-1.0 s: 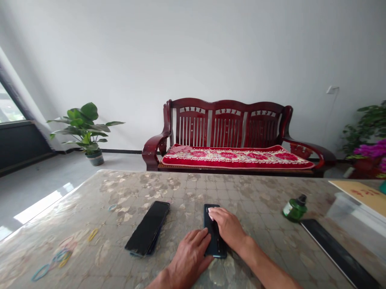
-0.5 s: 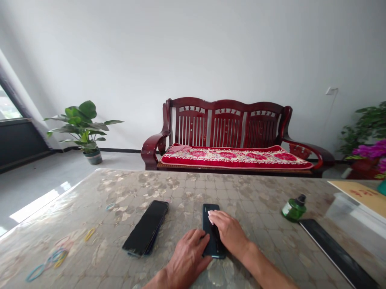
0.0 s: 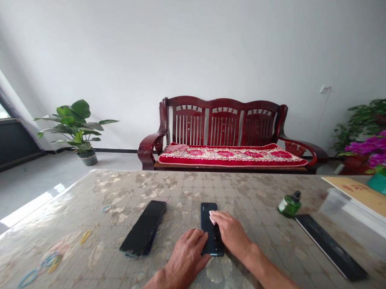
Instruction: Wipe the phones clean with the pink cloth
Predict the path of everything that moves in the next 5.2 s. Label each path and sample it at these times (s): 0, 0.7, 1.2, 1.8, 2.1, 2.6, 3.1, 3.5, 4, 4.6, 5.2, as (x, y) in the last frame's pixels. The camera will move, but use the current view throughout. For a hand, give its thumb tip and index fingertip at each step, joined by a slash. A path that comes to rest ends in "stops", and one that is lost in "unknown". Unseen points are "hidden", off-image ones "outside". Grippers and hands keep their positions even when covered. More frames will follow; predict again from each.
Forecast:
dark blue smartphone: (211, 230) (209, 229) (209, 231) (211, 227) (210, 223) (209, 224) (209, 224) (211, 221) (207, 225) (205, 225) (209, 224)
small pale pink cloth: (212, 216) (213, 224) (212, 224) (216, 220) (221, 220) (224, 220) (217, 223) (206, 221) (212, 212) (207, 212) (219, 215)
left hand: (207, 257)/(210, 243) (203, 253)/(209, 243) (198, 218)/(219, 214) (195, 228)/(204, 210) (201, 234)/(199, 216) (195, 238)/(197, 218) stops
right hand: (217, 219)/(206, 215) (220, 230)/(208, 227) (218, 229)/(208, 227) (222, 226)/(212, 222) (229, 228)/(216, 222) (230, 228)/(219, 223) (223, 232)/(212, 224) (211, 233)/(201, 224) (215, 219)/(208, 215) (211, 219)/(204, 216) (223, 222)/(216, 217)

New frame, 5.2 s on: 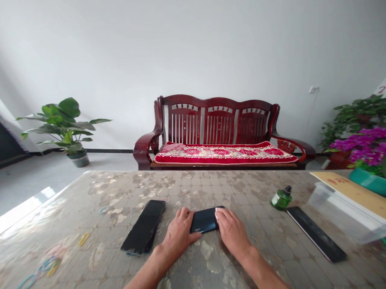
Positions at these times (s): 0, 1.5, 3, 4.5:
dark blue smartphone: (207, 220) (208, 218) (203, 210) (201, 210)
small pale pink cloth: (217, 211) (217, 212) (213, 199) (199, 202)
left hand: (197, 233)/(197, 216) (195, 233)/(201, 216) (193, 214)/(193, 218) (192, 213)/(191, 217)
right hand: (221, 217)/(214, 213) (219, 217)/(214, 214) (219, 206)/(211, 200) (206, 212)/(196, 203)

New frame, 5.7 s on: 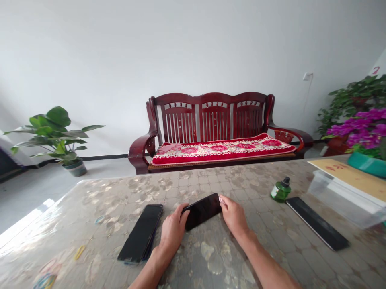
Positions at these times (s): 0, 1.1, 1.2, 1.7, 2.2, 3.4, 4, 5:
dark blue smartphone: (201, 211) (202, 216) (201, 217) (202, 222) (200, 224) (203, 221) stops
small pale pink cloth: (220, 199) (206, 212) (204, 213) (203, 213) (198, 215) (206, 212) (206, 214) (207, 210)
left hand: (185, 211)/(188, 206) (193, 234)/(193, 213) (193, 234)/(193, 214) (195, 237)/(197, 215) (194, 240)/(195, 214) (194, 241)/(194, 216) stops
right hand: (222, 202)/(216, 197) (211, 217)/(201, 212) (210, 217)/(201, 213) (209, 219)/(200, 217) (204, 221)/(195, 217) (210, 219)/(203, 213) (209, 220)/(203, 215) (211, 216)/(204, 212)

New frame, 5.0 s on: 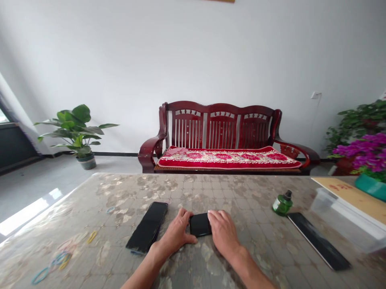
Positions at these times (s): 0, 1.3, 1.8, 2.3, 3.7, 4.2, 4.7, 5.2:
small pale pink cloth: (209, 214) (212, 204) (209, 200) (204, 201) (212, 213) (207, 207) (202, 206) (211, 204)
left hand: (192, 241)/(195, 219) (201, 245)/(205, 238) (206, 244)/(215, 240) (205, 244)/(214, 242) (206, 243)/(212, 240) stops
right hand: (212, 220)/(206, 215) (215, 207)/(209, 206) (212, 205)/(206, 202) (207, 207)/(201, 204) (217, 220)/(208, 216) (210, 213)/(204, 212) (206, 212)/(199, 211) (214, 208)/(207, 207)

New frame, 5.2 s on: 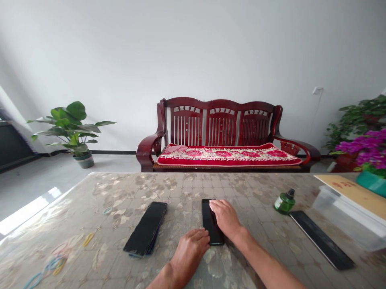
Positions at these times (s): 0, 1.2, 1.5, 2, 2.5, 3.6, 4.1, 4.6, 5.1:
small pale pink cloth: (212, 203) (207, 223) (207, 224) (207, 224) (216, 213) (219, 209) (212, 210) (212, 217) (212, 219)
left hand: (209, 241)/(212, 243) (203, 222)/(207, 226) (201, 215)/(212, 209) (209, 212)/(219, 209) (194, 210)/(203, 207) (197, 234)/(199, 212) stops
right hand: (214, 207)/(208, 206) (208, 244)/(204, 227) (208, 243)/(204, 228) (209, 244)/(204, 228) (224, 227)/(213, 216) (223, 212)/(217, 208) (217, 216)/(209, 210) (219, 226)/(208, 218) (222, 228)/(209, 219)

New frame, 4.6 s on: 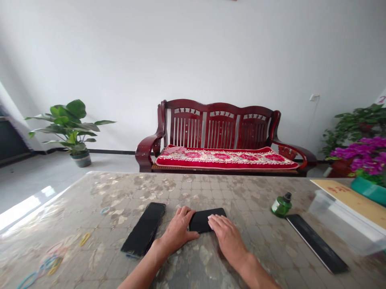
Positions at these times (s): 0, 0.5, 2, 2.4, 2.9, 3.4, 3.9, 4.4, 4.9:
dark blue smartphone: (205, 221) (205, 221) (208, 219) (206, 216) (204, 212) (204, 212) (203, 210) (203, 220) (208, 229)
small pale pink cloth: (210, 219) (210, 221) (223, 215) (215, 209) (218, 201) (216, 199) (222, 201) (210, 205) (208, 210)
left hand: (195, 234)/(197, 214) (195, 234)/(197, 215) (196, 232)/(198, 215) (196, 221)/(194, 221) (192, 215)/(191, 219) (190, 212)/(192, 212) (189, 212)/(191, 214) (195, 230)/(197, 215) (202, 254)/(205, 230)
right hand: (217, 228)/(206, 220) (220, 231)/(207, 221) (228, 219)/(219, 213) (220, 216)/(212, 208) (224, 209)/(215, 200) (220, 205)/(213, 197) (227, 205)/(220, 198) (214, 209)/(207, 203) (213, 215)/(204, 209)

